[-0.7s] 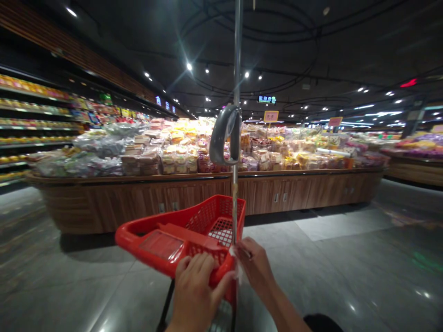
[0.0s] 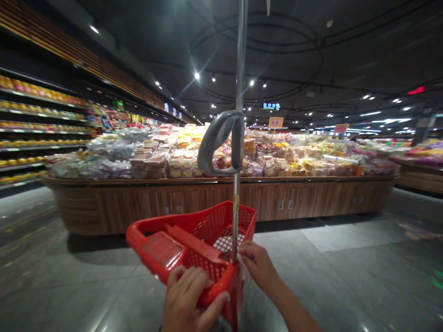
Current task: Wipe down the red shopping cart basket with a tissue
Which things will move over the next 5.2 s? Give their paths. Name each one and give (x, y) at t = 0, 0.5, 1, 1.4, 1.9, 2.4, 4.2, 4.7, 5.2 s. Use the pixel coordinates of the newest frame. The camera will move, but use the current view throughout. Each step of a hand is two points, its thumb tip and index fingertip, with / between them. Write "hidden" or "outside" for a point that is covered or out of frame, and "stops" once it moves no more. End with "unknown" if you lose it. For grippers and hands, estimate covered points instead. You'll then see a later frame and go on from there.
red shopping cart: (206, 247) (210, 248) (218, 254) (227, 257) (230, 260) (233, 255) (221, 242) (221, 245) (226, 251)
white tissue: (242, 260) (242, 259) (251, 269) (235, 272) (219, 280) (197, 246) (204, 213) (202, 220) (200, 230)
left hand: (220, 290)/(211, 295) (211, 299)/(201, 303) (191, 313)/(185, 310) (203, 296)/(204, 271) (199, 287)/(191, 288) (189, 288)/(182, 285) (186, 291)/(181, 286) (188, 288)/(182, 284) (188, 284)/(181, 283)
right hand: (242, 253)/(235, 258) (241, 259)/(234, 262) (246, 258)/(243, 261) (235, 269)/(228, 271) (226, 279)/(215, 285) (196, 266)/(193, 264) (201, 217)/(199, 216) unknown

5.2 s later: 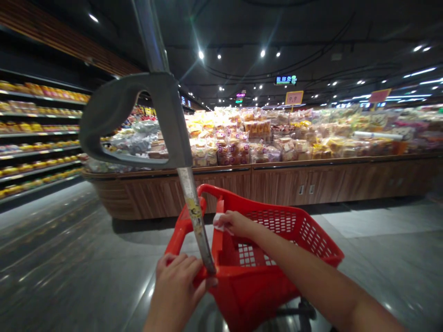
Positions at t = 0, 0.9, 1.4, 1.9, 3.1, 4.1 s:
red shopping cart: (253, 256) (264, 280) (266, 293) stops
white tissue: (219, 220) (220, 237) (249, 317) outside outside outside
left hand: (212, 278)/(205, 277) (213, 271)/(207, 268) (237, 317)/(228, 278) (255, 322)/(251, 311) (261, 319)/(261, 312) outside
right hand: (226, 232)/(216, 235) (228, 250)/(216, 253) (262, 309)/(254, 301) (270, 254)/(277, 264) (261, 239)/(263, 245) (294, 309)/(287, 301)

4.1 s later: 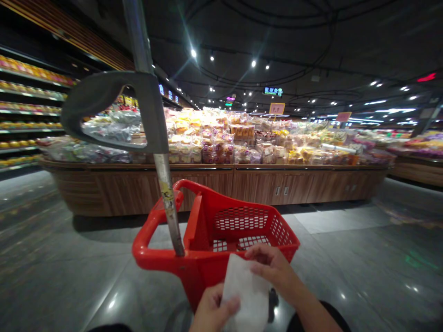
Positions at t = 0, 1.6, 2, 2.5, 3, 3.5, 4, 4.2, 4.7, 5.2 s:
red shopping cart: (225, 242) (225, 242) (222, 244) (222, 237) (223, 234) (224, 234) (227, 230) (231, 229) (226, 227) (221, 226)
white tissue: (246, 295) (255, 285) (220, 256) (226, 252) (239, 246) (257, 244) (261, 243) (262, 243) (256, 245) (257, 246)
left hand: (241, 299)/(246, 300) (211, 305)/(219, 280) (187, 249)/(177, 247) (191, 243)/(182, 248) (188, 239)/(181, 246) (185, 236)/(177, 243) (178, 230)/(167, 227) (202, 245)/(202, 239) (220, 236)/(216, 242) (213, 233)/(208, 237)
right hand: (249, 265)/(247, 264) (255, 271)/(244, 275) (236, 263)/(221, 244) (228, 266)/(214, 242) (242, 261)/(231, 238) (258, 256)/(249, 237) (263, 254)/(257, 236) (264, 254)/(258, 236) (262, 258)/(253, 238) (264, 260)/(254, 239)

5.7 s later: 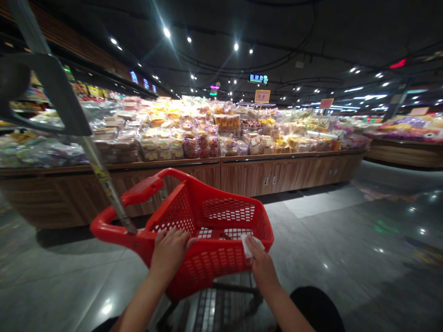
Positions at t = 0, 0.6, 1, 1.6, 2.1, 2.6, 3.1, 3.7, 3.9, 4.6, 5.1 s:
red shopping cart: (199, 231) (192, 231) (185, 230) (182, 230) (180, 230) (181, 229) (179, 230) stops
white tissue: (249, 244) (259, 244) (253, 254) (255, 248) (247, 258) (251, 259) (245, 267) (246, 262) (248, 260) (246, 259) (248, 251)
left hand: (194, 238)/(188, 242) (177, 234)/(175, 238) (228, 249)/(230, 243) (234, 257)/(234, 256) (230, 259)/(233, 258) (229, 260)/(231, 262) (223, 261)/(230, 260) (221, 258)/(230, 251) (221, 258)/(231, 252) (225, 257)/(230, 253) (220, 265)/(220, 263)
right hand: (258, 257)/(247, 237) (266, 258)/(255, 241) (266, 263)/(251, 246) (261, 260)/(251, 247) (260, 273)/(249, 258) (256, 270)/(242, 255) (256, 257)/(253, 258) (249, 259)/(242, 255) (253, 265)/(244, 257) (252, 267)/(238, 261) (254, 260)/(243, 257)

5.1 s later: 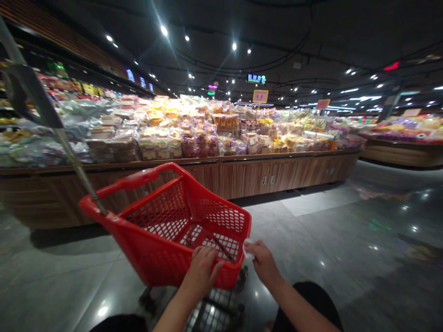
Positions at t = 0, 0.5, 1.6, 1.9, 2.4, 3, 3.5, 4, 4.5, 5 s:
red shopping cart: (179, 229) (179, 229) (175, 235) (180, 231) (185, 230) (184, 232) (183, 235) (183, 240) stops
white tissue: (248, 248) (243, 259) (239, 265) (246, 240) (245, 242) (247, 241) (241, 242) (236, 245) (235, 248) (231, 251)
left hand: (220, 262)/(220, 260) (238, 279)/(238, 265) (226, 283)/(225, 289) (226, 276)/(225, 281) (209, 283)/(206, 290) (208, 283)/(208, 279) (224, 266)/(223, 274) (217, 279)/(218, 288) (210, 287)/(210, 295) (199, 294)/(200, 304)
right hand: (253, 257)/(242, 254) (248, 264)/(237, 260) (245, 267)/(234, 266) (252, 249)/(240, 244) (250, 251)/(238, 247) (256, 248)/(242, 240) (247, 248)/(235, 247) (243, 249)/(231, 251) (244, 253)/(229, 252) (239, 254)/(226, 252)

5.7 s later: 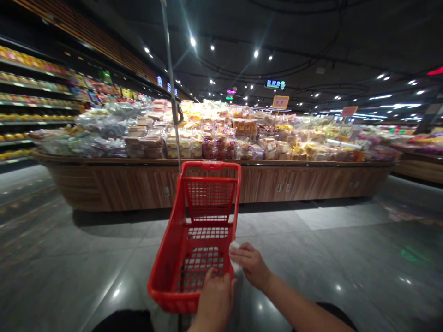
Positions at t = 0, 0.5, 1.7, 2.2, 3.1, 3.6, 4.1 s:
white tissue: (235, 255) (238, 260) (239, 228) (232, 242) (232, 233) (238, 223) (255, 208)
left hand: (231, 278)/(231, 285) (234, 281)/(234, 288) (207, 298)/(209, 310) (216, 267)/(213, 267) (203, 265)/(203, 270) (191, 266)/(189, 269) (190, 257)/(186, 262)
right hand: (239, 257)/(227, 253) (244, 266)/(232, 258) (237, 235)/(230, 229) (238, 246)/(226, 236) (238, 236)/(228, 228) (243, 227)/(234, 219) (258, 214)/(250, 205)

